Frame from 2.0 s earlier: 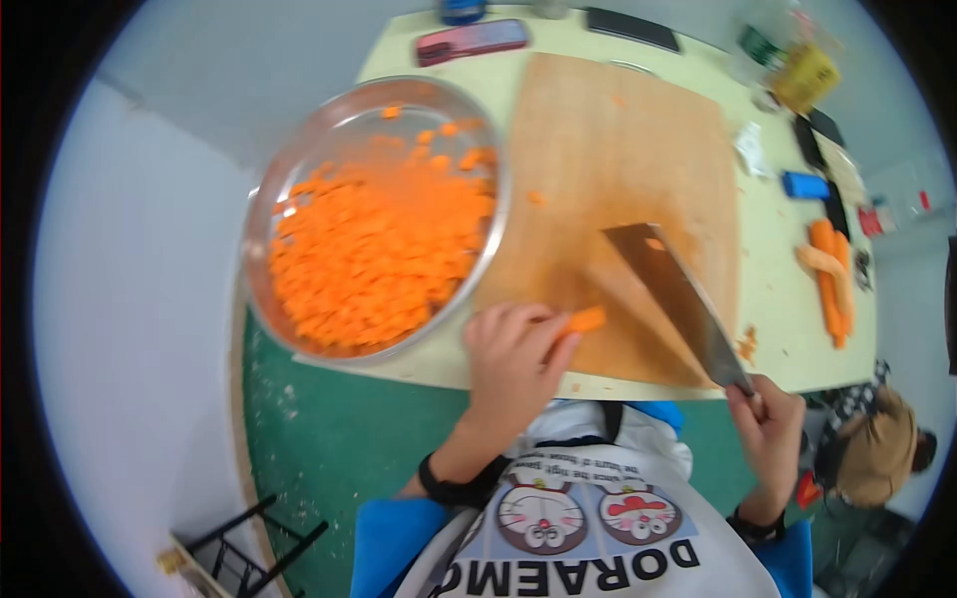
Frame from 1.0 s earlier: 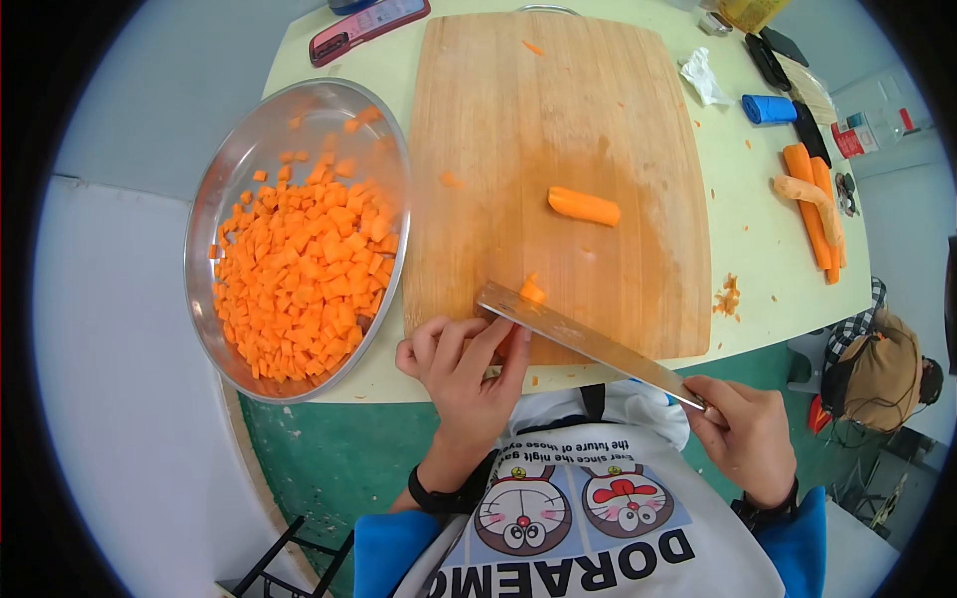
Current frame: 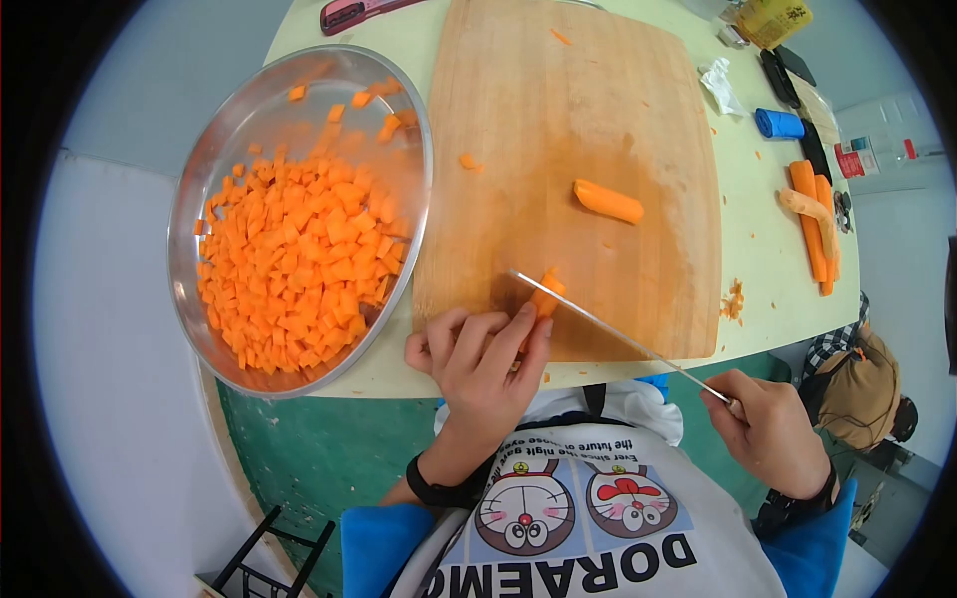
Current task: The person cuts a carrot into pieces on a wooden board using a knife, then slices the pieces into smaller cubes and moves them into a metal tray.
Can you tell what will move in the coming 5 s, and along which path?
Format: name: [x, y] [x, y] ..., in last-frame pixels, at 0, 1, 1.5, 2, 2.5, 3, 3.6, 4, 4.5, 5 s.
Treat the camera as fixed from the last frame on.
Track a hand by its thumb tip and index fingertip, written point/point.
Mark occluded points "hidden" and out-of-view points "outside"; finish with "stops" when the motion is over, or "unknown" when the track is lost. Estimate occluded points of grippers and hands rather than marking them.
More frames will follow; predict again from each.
steel cleaver: [606, 327] [596, 329] [584, 343] [583, 343] [576, 330] [580, 320] [553, 346] [550, 352] [556, 344] [561, 335]
thin carrot stick: [543, 303] [532, 321] [527, 347] [528, 335] [529, 323] [531, 318] hidden hidden hidden [529, 329]
left hand: [535, 324]/[529, 312] [534, 338]/[525, 326] [525, 343]/[527, 335] [519, 345]/[524, 340] [524, 337]/[529, 331] [527, 339]/[527, 332] [518, 353]/[517, 353] [516, 353]/[513, 342] [521, 349]/[519, 347] [531, 342]/[525, 340]
right hand: [710, 411]/[717, 399] [704, 410]/[711, 399] [703, 412]/[711, 399] [704, 411]/[709, 391] [696, 398]/[706, 384] [703, 393]/[714, 379] [686, 405]/[694, 390] [684, 410]/[694, 396] [683, 405]/[692, 391] [685, 400]/[696, 388]

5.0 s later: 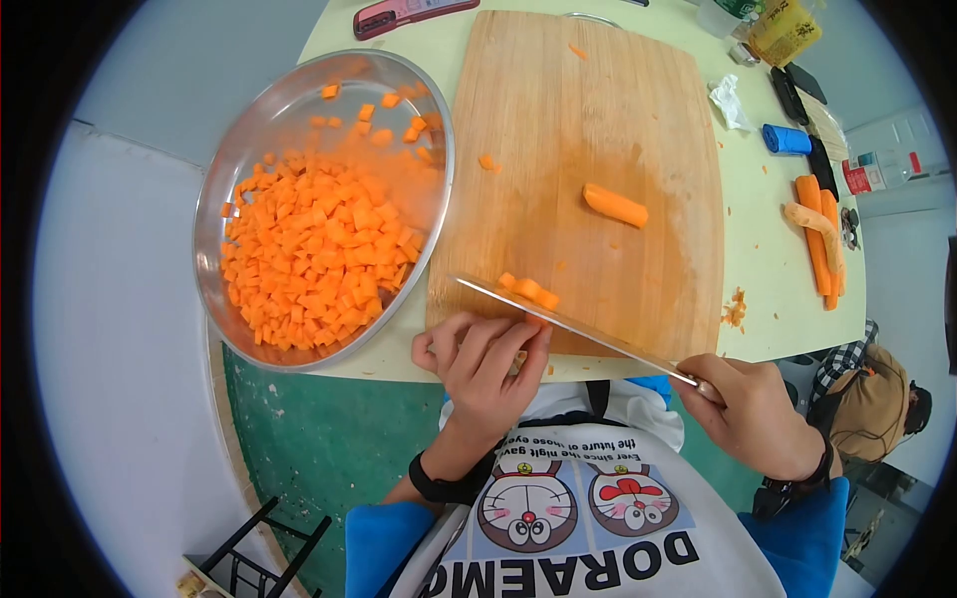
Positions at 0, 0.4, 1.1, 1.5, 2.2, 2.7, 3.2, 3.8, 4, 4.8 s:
steel cleaver: [565, 326] [559, 340] [558, 339] [597, 303] [655, 317] [649, 334] [649, 346] [646, 349] stops
thin carrot stick: [535, 320] [529, 345] [532, 337] [534, 332] hidden hidden hidden hidden hidden hidden
carrot cube: hidden [538, 313] [538, 313] [564, 278] [646, 267] [640, 290] [639, 293] [640, 287] [643, 287] hidden
left hand: [536, 333]/[531, 329] [517, 350]/[515, 348] [511, 358]/[510, 356] [520, 339]/[490, 318] [537, 307]/[536, 289] [368, 188]/[344, 191] [629, 307]/[621, 284] [621, 265]/[616, 250] [625, 278]/[628, 262] [379, 175]/[363, 161]
right hand: [681, 394]/[693, 382] [681, 407]/[690, 395] [674, 398]/[688, 388] [712, 405]/[723, 383] [735, 383]/[755, 355] [724, 387]/[746, 359] [714, 394]/[736, 365] stops

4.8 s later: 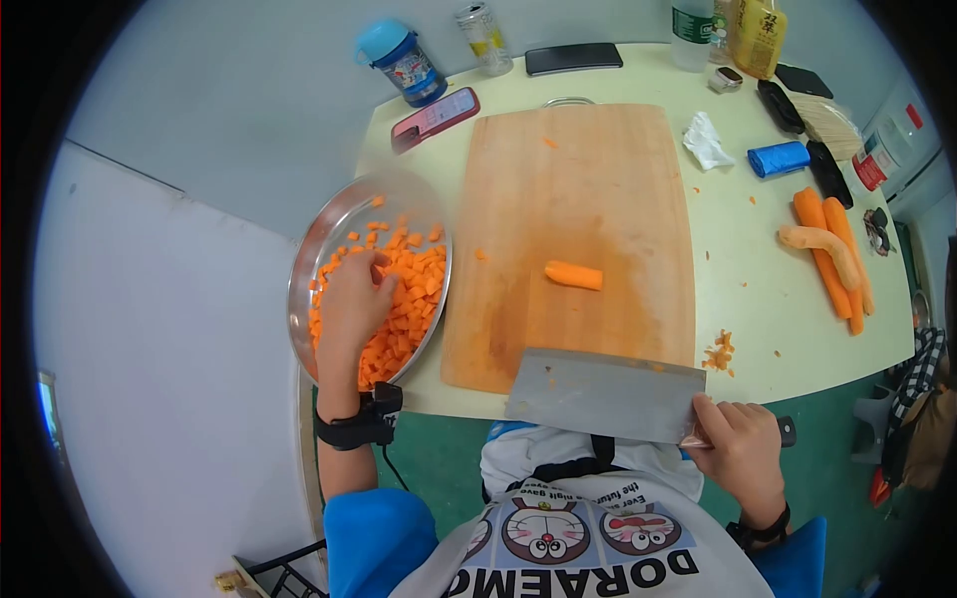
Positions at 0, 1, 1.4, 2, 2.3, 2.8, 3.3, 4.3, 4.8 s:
steel cleaver: [606, 395] [632, 301] [622, 305] [552, 352] [554, 351] [557, 351] [550, 354] [564, 340] [563, 340]
thick carrot stick: [573, 275] [529, 336] [540, 344] stops
left hand: [399, 271]/[389, 261] [532, 363]/[506, 350] [543, 372]/[528, 335] [543, 369]/[527, 344] stops
right hand: [682, 441]/[700, 405] [714, 375]/[717, 360] [693, 371]/[696, 358] [642, 395]/[640, 383] [644, 400]/[643, 388] [652, 401]/[647, 385] [648, 401]/[646, 387] [628, 383]/[673, 382] [624, 380]/[669, 377]

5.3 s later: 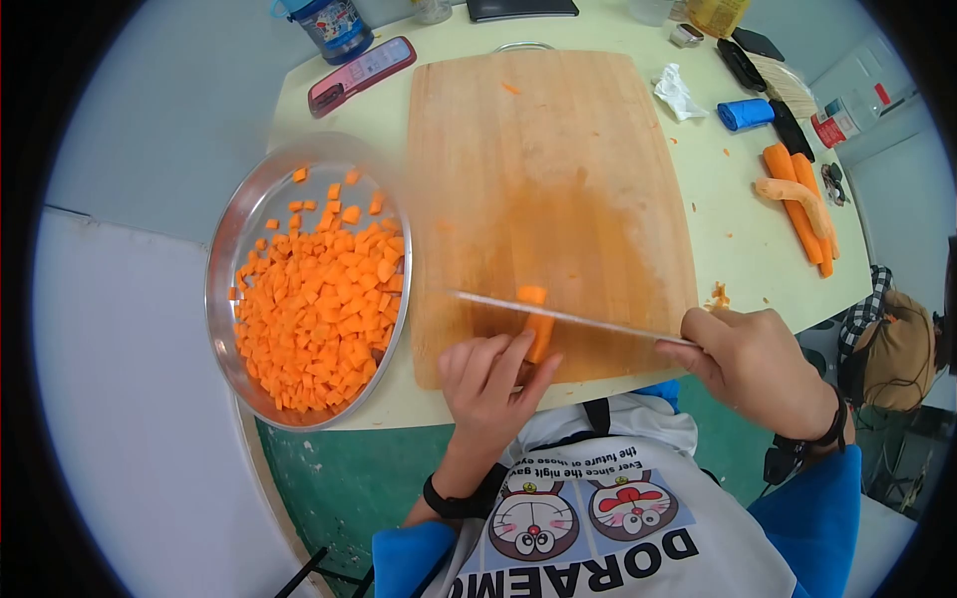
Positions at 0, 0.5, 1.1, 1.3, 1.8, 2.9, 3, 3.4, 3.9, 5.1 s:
steel cleaver: [565, 317] [539, 336] [537, 340] [536, 339] [542, 327] [517, 352] [517, 352] [515, 344] [515, 336] [518, 357]
thick carrot stick: [537, 335] [533, 356] [534, 348] [534, 346] [534, 339] hidden hidden hidden [529, 351] hidden
left hand: [543, 355]/[530, 336] [541, 356]/[533, 339] [534, 359]/[530, 341] [532, 360]/[527, 344] [544, 358]/[531, 341] [534, 372]/[525, 355] [533, 372]/[526, 356] [530, 365]/[525, 356] [537, 362]/[528, 358] [530, 372]/[523, 366]
right hand: [662, 355]/[702, 346] [645, 374]/[685, 365] [648, 381]/[680, 370] [646, 384]/[677, 372] [638, 371]/[674, 363] [627, 397]/[660, 384] [629, 395]/[662, 383] [623, 386]/[655, 372] [618, 380]/[658, 375] [616, 403]/[655, 391]

